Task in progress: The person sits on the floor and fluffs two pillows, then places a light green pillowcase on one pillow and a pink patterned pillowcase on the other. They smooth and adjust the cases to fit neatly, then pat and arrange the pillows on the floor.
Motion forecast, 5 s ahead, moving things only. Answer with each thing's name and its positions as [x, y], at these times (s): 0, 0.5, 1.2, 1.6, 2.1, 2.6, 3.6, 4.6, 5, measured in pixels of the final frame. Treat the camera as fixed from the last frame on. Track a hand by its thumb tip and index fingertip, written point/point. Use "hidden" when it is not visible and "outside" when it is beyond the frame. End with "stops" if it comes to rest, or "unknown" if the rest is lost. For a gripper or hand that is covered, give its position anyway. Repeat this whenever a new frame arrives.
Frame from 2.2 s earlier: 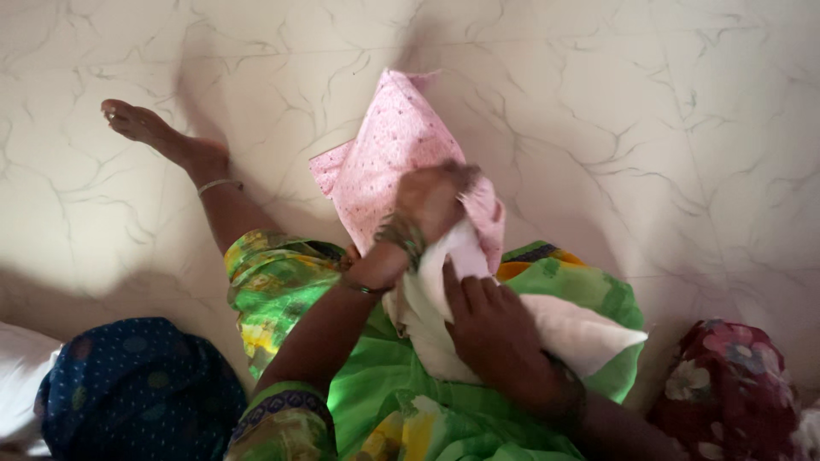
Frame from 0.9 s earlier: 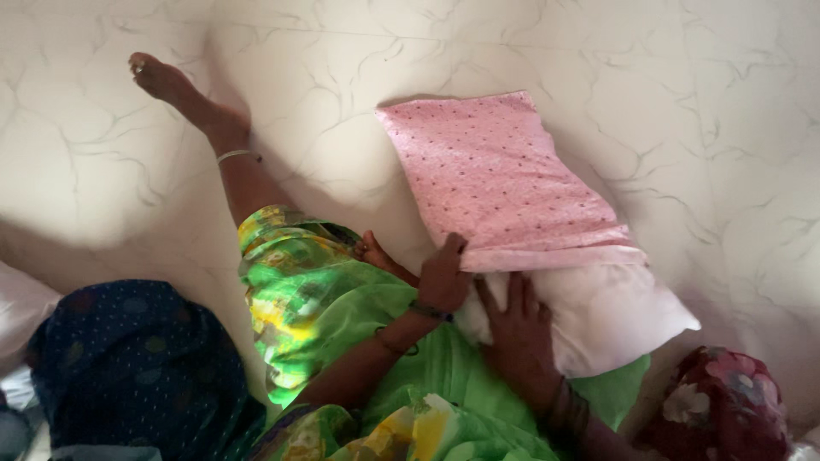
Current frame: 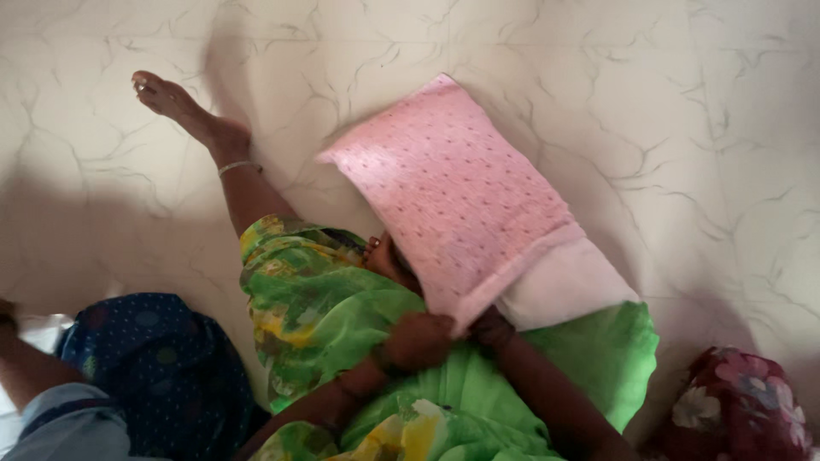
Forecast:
pink patterned pillowcase: [451, 195] [438, 166] [445, 186] [452, 174] [468, 162] [442, 168] [433, 166] [548, 194] [534, 187]
white pillow: [561, 282] [496, 286] [444, 316] [469, 298] [518, 279] [521, 273] [407, 263] [470, 287] [449, 270]
left hand: [456, 338]/[444, 328] [436, 270]/[428, 239] [505, 273]/[521, 249] [399, 265]/[390, 241] [415, 252]/[401, 246] [417, 298]/[407, 299] [406, 272]/[396, 233] [522, 332]/[532, 287] [550, 307]/[559, 274]
right hand: [420, 306]/[416, 261] [543, 237]/[559, 230] [495, 267]/[527, 246] [525, 281]/[560, 254] [464, 265]/[469, 244] [420, 280]/[428, 253] [466, 249]/[466, 231] [570, 293]/[581, 288] [589, 301]/[596, 297]

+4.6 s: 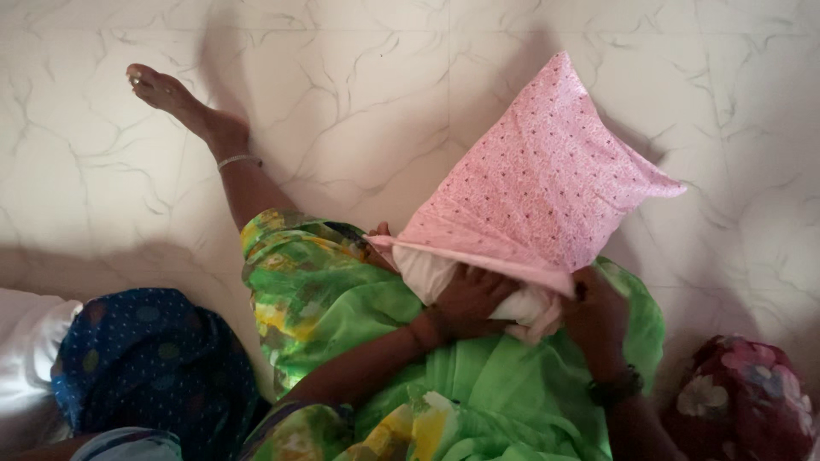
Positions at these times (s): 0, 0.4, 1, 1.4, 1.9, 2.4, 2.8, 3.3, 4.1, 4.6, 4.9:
pink patterned pillowcase: [536, 186] [521, 180] [532, 201] [538, 198] [515, 207] [451, 188] [449, 182] [430, 153] [427, 127] [432, 141] [438, 146]
white pillow: [461, 282] [439, 266] [458, 297] [457, 272] [545, 335] [521, 298] [505, 273] [487, 246] [461, 222] hidden hidden
left hand: [514, 324]/[522, 280] [541, 299]/[549, 265] [424, 242]/[414, 246] [443, 239]/[435, 255] [468, 334]/[450, 330] [427, 315]/[414, 308] [447, 325]/[437, 310] [450, 236]/[457, 210] [435, 253]/[431, 240] [419, 269]/[418, 252] [407, 221]/[391, 237]
right hand: [560, 284]/[571, 279] [578, 292]/[585, 287] [587, 360]/[579, 352] [453, 316]/[468, 282] [456, 303]/[470, 265] [463, 261]/[464, 233] [535, 283]/[543, 259] [527, 237]/[547, 205] [475, 241]/[486, 222] [527, 250]/[535, 240] [569, 201]/[564, 208]

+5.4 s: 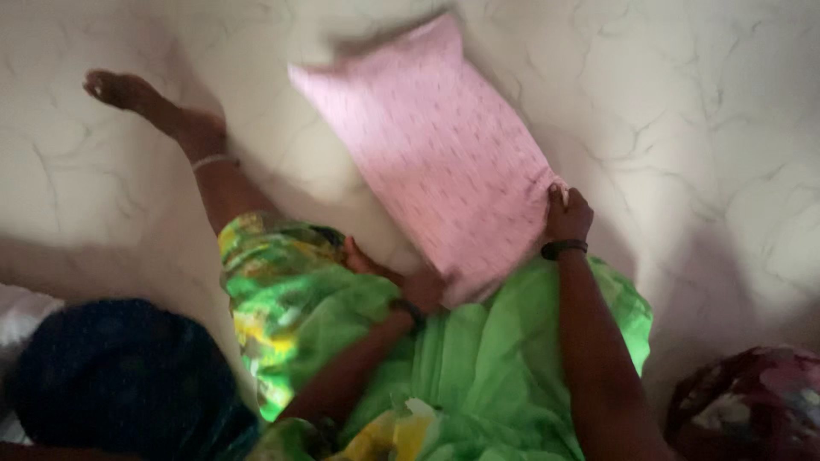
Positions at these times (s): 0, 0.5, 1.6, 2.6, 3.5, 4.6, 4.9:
pink patterned pillowcase: [438, 160] [429, 175] [439, 182] [429, 191] [433, 189] [431, 168] [431, 173]
left hand: [454, 287]/[450, 280] [395, 158]/[388, 128] [395, 197]/[381, 159] [399, 142]/[374, 107] [329, 200]/[293, 191] [298, 201]/[292, 191] [225, 136]/[241, 128]
right hand: [554, 183]/[567, 199] [464, 161]/[495, 127] [371, 185]/[384, 145] [502, 180]/[528, 152] [509, 212]/[550, 197] [573, 194]/[581, 195] [652, 146]/[646, 148]

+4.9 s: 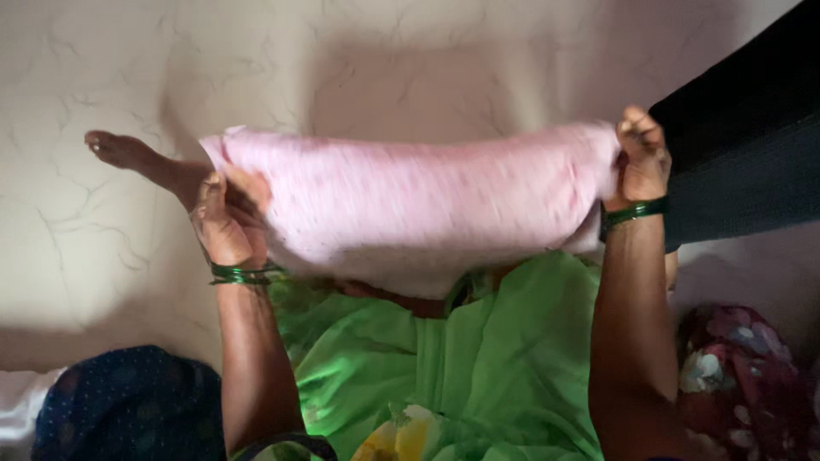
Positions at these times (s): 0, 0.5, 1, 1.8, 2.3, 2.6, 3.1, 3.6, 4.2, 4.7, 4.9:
left hand: [227, 191]/[240, 181] [311, 226]/[305, 223] [281, 220]/[291, 241] [380, 217]/[362, 185] [385, 216]/[368, 188] [384, 216]/[366, 188] [393, 214]/[366, 190] [457, 209]/[445, 174] [345, 214]/[304, 202] [335, 225]/[296, 215] [335, 225]/[298, 215]
right hand: [632, 136]/[627, 138] [544, 197]/[562, 205] [557, 189]/[572, 202] [360, 226]/[364, 195] [423, 154]/[451, 123] [473, 154]/[511, 132] [484, 220]/[519, 196] [480, 220]/[514, 195] [477, 220]/[508, 195] [476, 216]/[505, 190] [485, 211]/[513, 187]

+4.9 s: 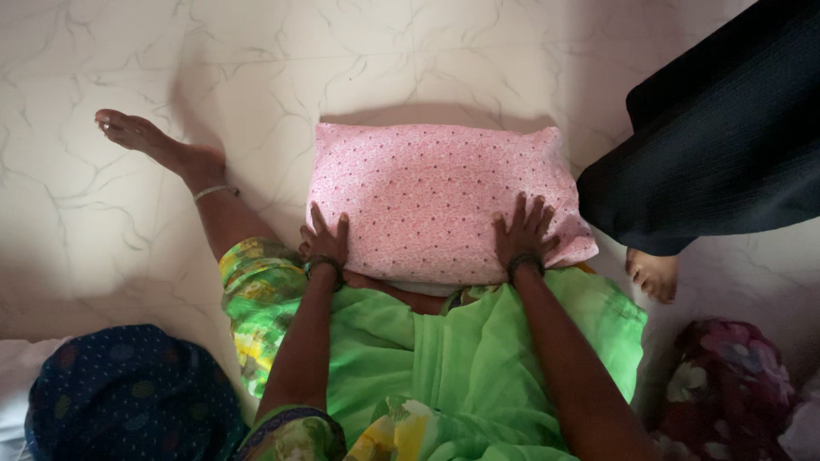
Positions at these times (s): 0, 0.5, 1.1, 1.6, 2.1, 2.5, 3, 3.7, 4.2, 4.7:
pink patterned pillowcase: [445, 204] [433, 208] [430, 212] [423, 200] [423, 184] [431, 185] [435, 192] [448, 188] stops
left hand: [348, 217]/[311, 204] [297, 216]/[305, 214] [297, 216]/[279, 208] [276, 190]/[276, 179] [305, 212]/[295, 214] [317, 214]/[313, 233] [311, 218]/[291, 227] [424, 198]/[408, 165] [415, 201]/[400, 170] [427, 201]/[412, 171]
right hand: [498, 218]/[528, 197] [559, 203]/[564, 228] [533, 204]/[563, 202] [535, 208]/[557, 199] [522, 215]/[542, 215] [528, 205]/[552, 206] [548, 214]/[561, 212] [479, 202]/[499, 176] [427, 157]/[453, 125] [502, 193]/[535, 171]

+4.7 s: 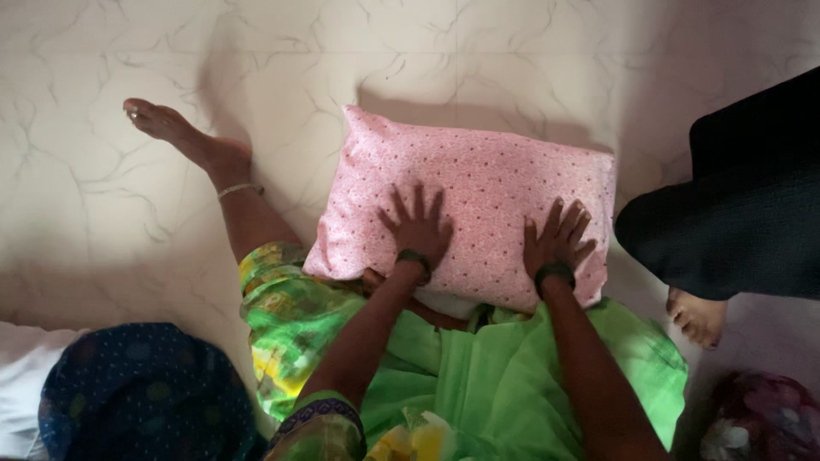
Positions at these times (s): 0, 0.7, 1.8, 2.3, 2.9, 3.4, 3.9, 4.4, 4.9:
left hand: [452, 223]/[438, 190] [417, 152]/[385, 123] [349, 221]/[327, 215] [341, 215]/[320, 205] [421, 213]/[402, 182] [418, 215]/[399, 184] [419, 213]/[399, 181] [519, 255]/[508, 216] [398, 209]/[369, 186]
right hand: [528, 220]/[563, 200] [525, 226]/[558, 204] [529, 226]/[561, 203] [535, 226]/[560, 199] [532, 214]/[557, 191] [420, 185]/[442, 152] [570, 198]/[603, 187] [499, 248]/[513, 212] [497, 241]/[512, 210]

